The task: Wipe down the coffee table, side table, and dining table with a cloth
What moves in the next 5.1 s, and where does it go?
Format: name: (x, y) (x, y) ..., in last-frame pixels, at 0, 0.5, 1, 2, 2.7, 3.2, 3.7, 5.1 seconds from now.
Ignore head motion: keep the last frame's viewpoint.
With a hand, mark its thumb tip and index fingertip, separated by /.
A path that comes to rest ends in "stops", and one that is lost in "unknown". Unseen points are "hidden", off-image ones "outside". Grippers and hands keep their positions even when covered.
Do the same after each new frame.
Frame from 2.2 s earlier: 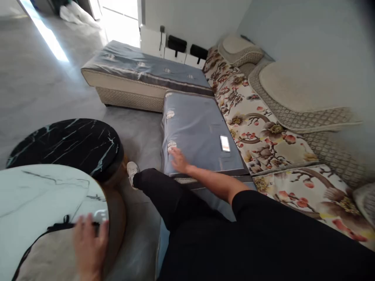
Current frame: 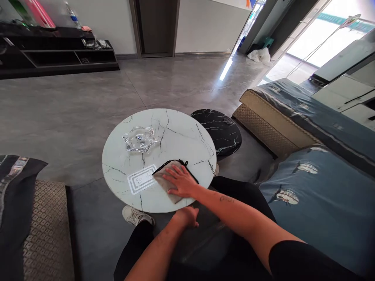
beige cloth with black trim: (174, 180) (198, 158) (149, 179) (174, 153) (151, 121) (159, 113) (192, 124) (146, 180)
right hand: (168, 192)/(164, 174) (191, 159)/(195, 150) (138, 194)/(137, 174) (169, 159)/(166, 148) (145, 126)/(144, 118) (151, 113)/(156, 108) (187, 120)/(193, 117) (144, 192)/(140, 175)

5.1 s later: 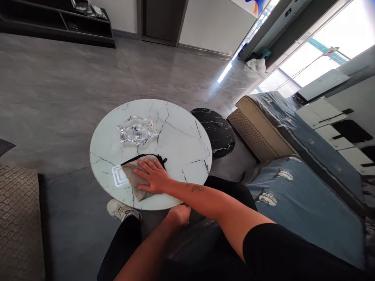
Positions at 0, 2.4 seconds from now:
beige cloth with black trim: (142, 176) (116, 132)
right hand: (139, 187)/(135, 169) (108, 135)/(115, 123)

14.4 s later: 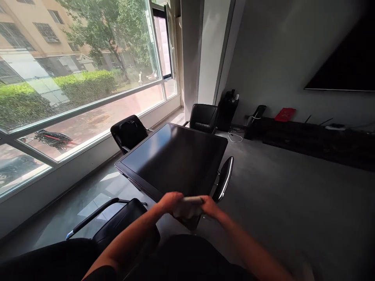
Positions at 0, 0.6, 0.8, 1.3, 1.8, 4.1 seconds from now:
beige cloth with black trim: (189, 207) (189, 185) (188, 186) (170, 172) (133, 158) (192, 136)
left hand: (180, 205)/(181, 204) (188, 201)/(191, 192) (199, 196)/(198, 187) (180, 176)/(182, 168) (141, 155)/(139, 152) (202, 138)/(201, 135)
right hand: (195, 207)/(193, 207) (208, 219)/(205, 213) (210, 223)/(207, 219) (203, 193)/(207, 196) (205, 173)/(214, 176) (207, 177)/(214, 173)

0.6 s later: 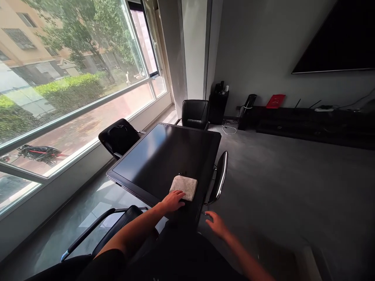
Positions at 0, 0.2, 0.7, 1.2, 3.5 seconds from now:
beige cloth with black trim: (183, 187) (183, 187) (165, 174) (125, 164) (184, 133)
left hand: (184, 204)/(186, 194) (195, 197)/(194, 186) (176, 177)/(177, 169) (134, 159)/(131, 157) (194, 135)/(194, 131)
right hand: (206, 220)/(203, 213) (208, 224)/(206, 219) (200, 192)/(205, 194) (201, 171)/(209, 172) (203, 174)/(210, 169)

